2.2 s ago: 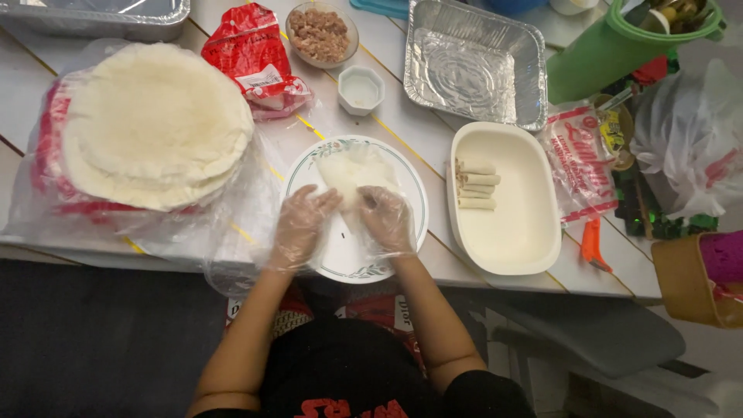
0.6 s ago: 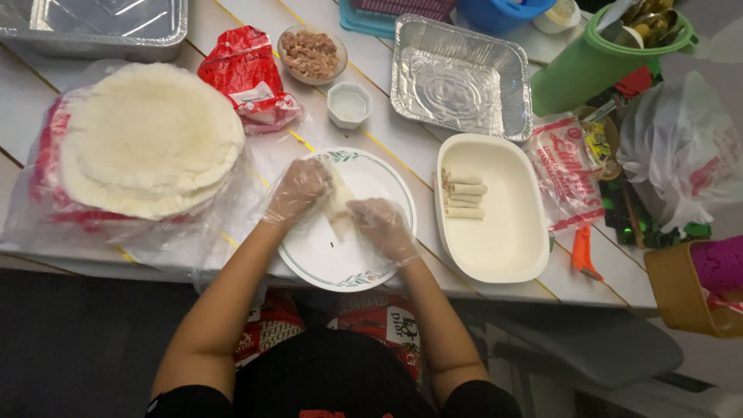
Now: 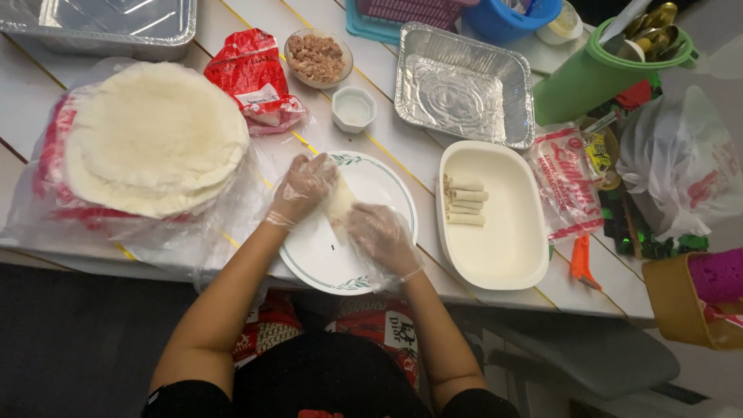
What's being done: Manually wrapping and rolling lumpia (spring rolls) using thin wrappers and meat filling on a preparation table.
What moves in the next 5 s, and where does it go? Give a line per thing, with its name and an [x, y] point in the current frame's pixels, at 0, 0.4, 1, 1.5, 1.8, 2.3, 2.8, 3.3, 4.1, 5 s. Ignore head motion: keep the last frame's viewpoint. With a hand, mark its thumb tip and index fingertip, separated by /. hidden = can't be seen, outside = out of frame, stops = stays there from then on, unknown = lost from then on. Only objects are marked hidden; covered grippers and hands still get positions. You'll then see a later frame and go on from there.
left hand: [323, 182]/[332, 178] [280, 157]/[296, 147] [332, 156]/[320, 164] [326, 155]/[324, 159] [331, 162]/[329, 154] [325, 188]/[335, 181] [335, 229]/[333, 233] [334, 226]/[332, 225] [328, 241]/[325, 235] [333, 236]/[332, 238]
right hand: [347, 238]/[353, 219] [343, 241]/[342, 219] [345, 237]/[345, 218] [346, 235]/[346, 220] [347, 236]/[346, 219] [366, 213]/[366, 201] [346, 232]/[351, 211] [355, 227]/[360, 222] [341, 235]/[344, 230] [349, 221]/[356, 215]

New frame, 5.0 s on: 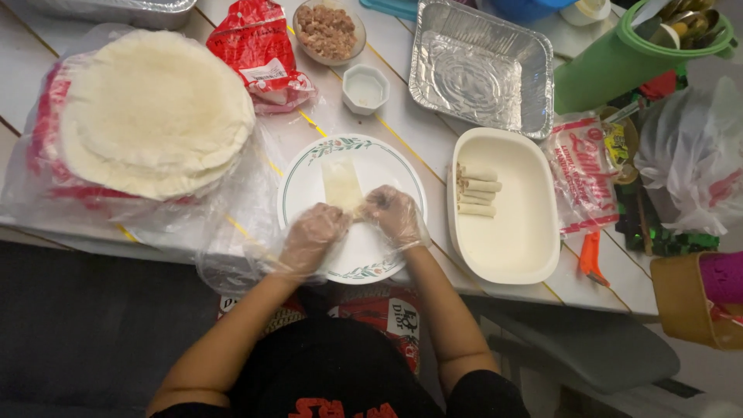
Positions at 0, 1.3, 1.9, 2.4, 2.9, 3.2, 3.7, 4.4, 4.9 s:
left hand: [339, 222]/[339, 223] [339, 211]/[337, 213] [336, 207]/[339, 207] [328, 201]/[326, 206] [329, 191]/[325, 199] [340, 188]/[332, 195] [332, 183]/[328, 192] [326, 182]/[326, 191] [287, 167]/[287, 173]
right hand: [357, 207]/[365, 201] [352, 216]/[353, 211] [346, 215]/[344, 204] [349, 203]/[350, 192] [348, 198]/[351, 193] [355, 199]/[357, 199] [350, 189]/[349, 185] [344, 191]/[353, 191] [347, 202]/[344, 192]

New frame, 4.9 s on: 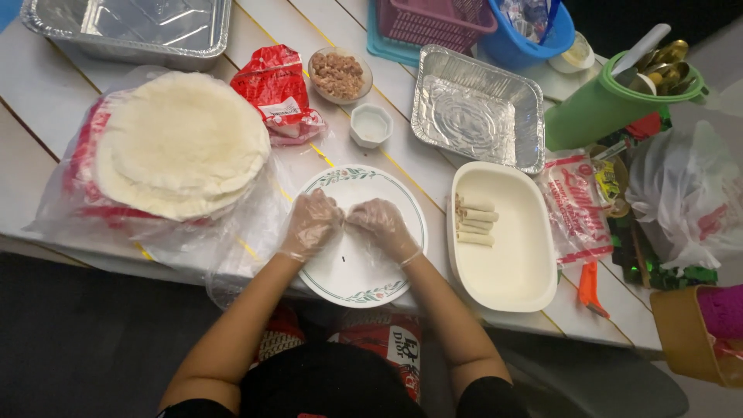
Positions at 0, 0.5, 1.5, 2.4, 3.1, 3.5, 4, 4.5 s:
lumpia roll (wrapper with meat filling): [344, 217] [344, 214] [373, 186] [370, 186] [365, 186] stops
left hand: [297, 194]/[297, 200] [327, 209]/[322, 216] [371, 196]/[371, 183] [368, 196]/[370, 185] [375, 196]/[375, 178] [368, 191]/[368, 179] stops
right hand: [351, 228]/[349, 219] [349, 220]/[350, 214] [378, 190]/[375, 179] [373, 199]/[371, 184] [375, 192]/[379, 178] [375, 193]/[376, 182] [381, 191]/[376, 181] [369, 194]/[371, 183]

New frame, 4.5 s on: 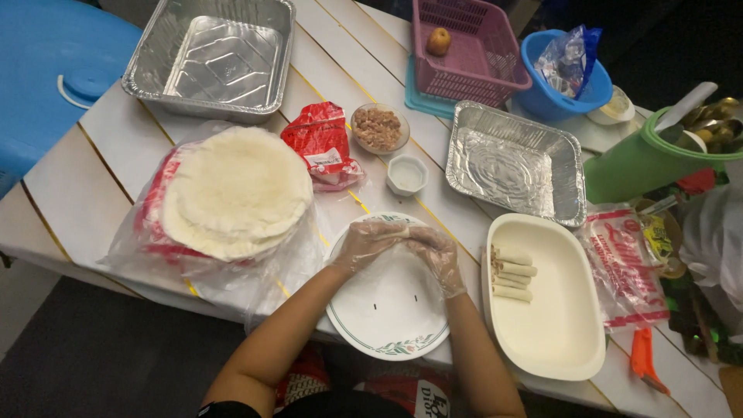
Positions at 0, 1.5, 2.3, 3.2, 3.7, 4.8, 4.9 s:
lumpia roll (wrapper with meat filling): [401, 233] [452, 256] [524, 291] [520, 286] stops
thin round lumpia wrapper: [241, 183] [241, 183] [241, 183] [241, 183] [251, 184] [390, 221] [391, 235]
left hand: [402, 240]/[403, 230] [391, 239]/[392, 205] [388, 229]/[390, 206] [357, 219]/[355, 217] [311, 183]/[285, 184] [317, 208]/[328, 185] [330, 220]/[343, 194]
right hand: [404, 244]/[406, 233] [462, 263]/[462, 253] [528, 296]/[536, 282] [440, 233]/[441, 223] [280, 213]/[272, 202] [428, 188]/[426, 182] [426, 204]/[430, 197]

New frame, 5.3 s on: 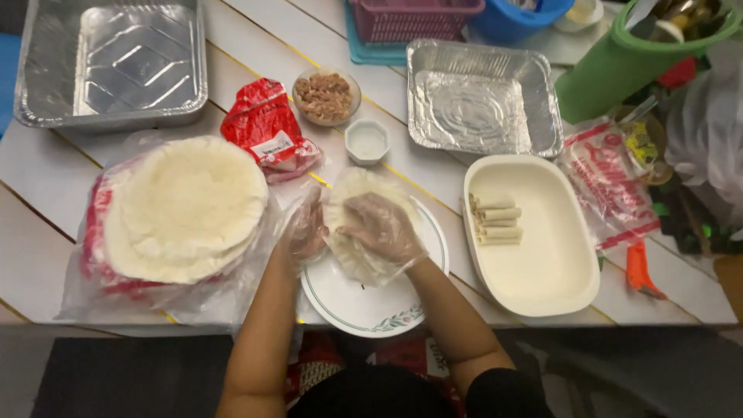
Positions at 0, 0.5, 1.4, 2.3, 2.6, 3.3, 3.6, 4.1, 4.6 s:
left hand: [318, 196]/[327, 199] [335, 192]/[338, 207] [343, 215]/[347, 214] [348, 205]/[341, 223] [340, 197]/[337, 225] [351, 203]/[344, 203] [335, 198]/[338, 202] [341, 206]/[341, 212] [347, 197]/[346, 204]
right hand: [367, 200]/[373, 176] [348, 221]/[352, 195] [354, 216]/[361, 189] [396, 235]/[398, 223] [394, 213]/[394, 203] [361, 208]/[363, 213] [368, 199]/[372, 212] [355, 200]/[363, 210] [355, 208]/[357, 194]

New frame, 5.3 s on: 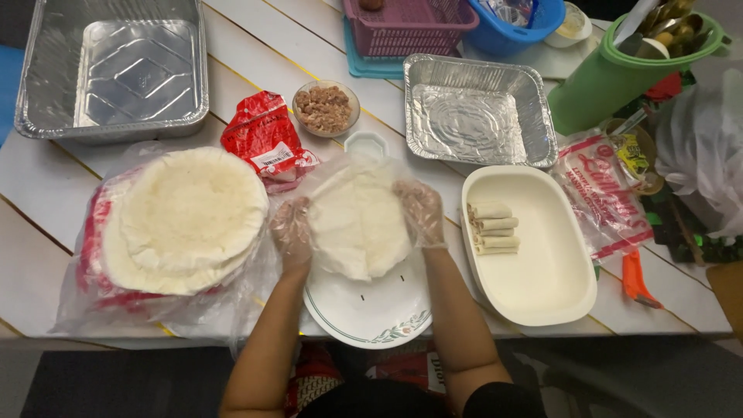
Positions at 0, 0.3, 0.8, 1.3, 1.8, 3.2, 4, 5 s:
thin round lumpia wrapper: [381, 218] [386, 212] [394, 223] [380, 233] [377, 223] [362, 268] [375, 239] [373, 246]
thin round lumpia wrapper: [337, 225] [332, 222] [316, 242] [288, 260] [258, 270] [171, 223] stops
left hand: [299, 201]/[306, 207] [293, 193]/[297, 208] [264, 216]/[268, 224] [225, 235]/[229, 245] [186, 265]/[192, 266] [322, 226]/[339, 203] [323, 242]/[319, 207] [345, 250]/[333, 212]
right hand: [400, 191]/[397, 183] [409, 185]/[397, 182] [441, 170]/[453, 170] [436, 182]/[456, 162] [425, 207]/[427, 180] [386, 214]/[391, 210] [392, 201]/[395, 191] [351, 248]/[351, 231]

